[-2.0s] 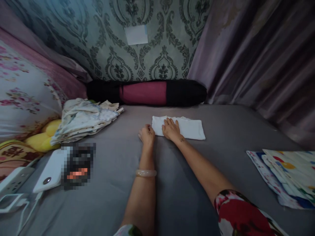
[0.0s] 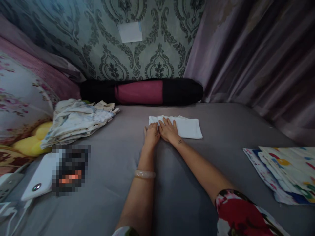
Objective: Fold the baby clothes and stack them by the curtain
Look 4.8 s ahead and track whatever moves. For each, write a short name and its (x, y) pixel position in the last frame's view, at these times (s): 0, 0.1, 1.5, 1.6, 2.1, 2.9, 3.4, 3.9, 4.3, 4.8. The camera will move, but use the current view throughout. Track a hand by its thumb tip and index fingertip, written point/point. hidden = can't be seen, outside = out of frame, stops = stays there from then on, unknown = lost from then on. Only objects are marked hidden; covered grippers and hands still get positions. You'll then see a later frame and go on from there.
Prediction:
left hand: (156, 129)/(159, 124) (156, 129)/(159, 124) (161, 129)/(162, 125) (161, 129)/(162, 125) (161, 129)/(162, 126) (161, 128)/(163, 125) (159, 121)/(159, 123) unknown

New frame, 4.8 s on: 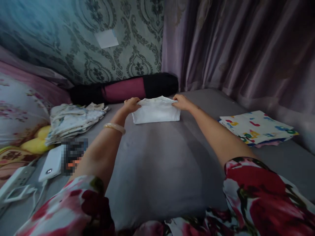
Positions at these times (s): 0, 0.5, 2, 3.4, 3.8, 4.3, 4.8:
white folded baby garment: (157, 110) (159, 130) (157, 133) stops
left hand: (140, 106)/(141, 103) (137, 134)/(143, 130) (153, 129)/(149, 123) (142, 131)/(141, 125) (149, 128)/(146, 123) (150, 128)/(147, 124) (154, 130)/(151, 124)
right hand: (173, 104)/(172, 102) (181, 129)/(175, 129) (159, 128)/(161, 122) (177, 125)/(179, 120) (166, 125)/(169, 119) (165, 126)/(168, 120) (162, 128)/(164, 122)

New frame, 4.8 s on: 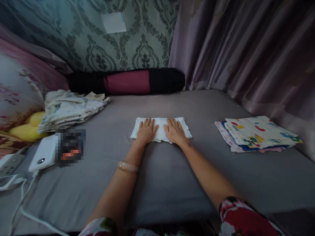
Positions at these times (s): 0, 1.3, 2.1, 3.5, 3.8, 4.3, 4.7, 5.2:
left hand: (157, 126)/(154, 120) (139, 120)/(140, 118) (132, 122)/(135, 119) (127, 121)/(127, 119) (129, 119)/(128, 118) (132, 119)/(130, 118) (133, 118)/(133, 117) (134, 119)/(134, 117)
right hand: (165, 125)/(168, 119) (155, 124)/(157, 117) (148, 125)/(151, 118) (135, 126)/(138, 119) (136, 125)/(138, 119) (142, 127)/(143, 120) (150, 124)/(151, 118) (152, 125)/(153, 119)

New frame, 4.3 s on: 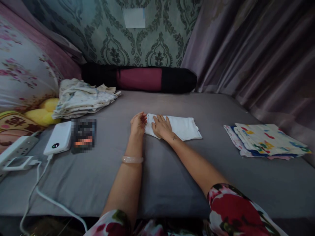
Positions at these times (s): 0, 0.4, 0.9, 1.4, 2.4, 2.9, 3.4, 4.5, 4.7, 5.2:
white folded baby garment: (173, 127) (173, 127) (173, 127) (173, 127) (173, 127) (173, 127) (173, 127) (172, 129) (176, 127) (226, 124)
left hand: (144, 114)/(143, 113) (146, 113)/(145, 113) (147, 114)/(146, 113) (147, 114)/(146, 113) (147, 114)/(147, 114) (147, 115)/(146, 114) (142, 118)/(142, 116) (153, 123)/(148, 121) (159, 118)/(154, 118) (213, 113)/(206, 116)
right hand: (153, 123)/(154, 117) (161, 121)/(162, 116) (163, 122)/(163, 117) (171, 123)/(173, 118) (180, 124)/(181, 119) (184, 124)/(186, 119) (194, 122)/(191, 120) (193, 127)/(191, 121) (197, 127)/(196, 121) (256, 118)/(255, 118)

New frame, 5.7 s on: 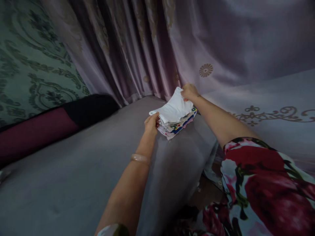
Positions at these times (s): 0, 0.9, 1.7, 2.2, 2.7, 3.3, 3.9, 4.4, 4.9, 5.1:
white folded baby garment: (173, 109) (174, 115) (171, 119) stops
right hand: (182, 93)/(182, 93) (187, 103)/(185, 100) (168, 112)/(169, 110) (163, 115)/(168, 112) (147, 120)/(145, 112) (106, 157)/(108, 149) (105, 157)/(108, 149) (105, 158)/(107, 150) stops

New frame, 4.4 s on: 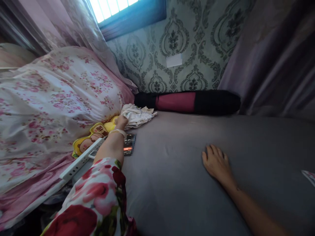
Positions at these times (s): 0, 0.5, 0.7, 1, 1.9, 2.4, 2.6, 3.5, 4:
printed baby top with blue trim: (139, 113) (145, 111) (160, 115) (176, 119) (192, 129) (201, 145) (203, 149) (202, 151) (201, 143)
right hand: (205, 153)/(207, 147) (205, 153)/(207, 147) (205, 153)/(206, 147) (208, 151)/(204, 146) (233, 135)/(229, 132) (233, 149)/(227, 144) (238, 151)/(229, 147) (224, 146)/(219, 144) (237, 146)/(232, 144)

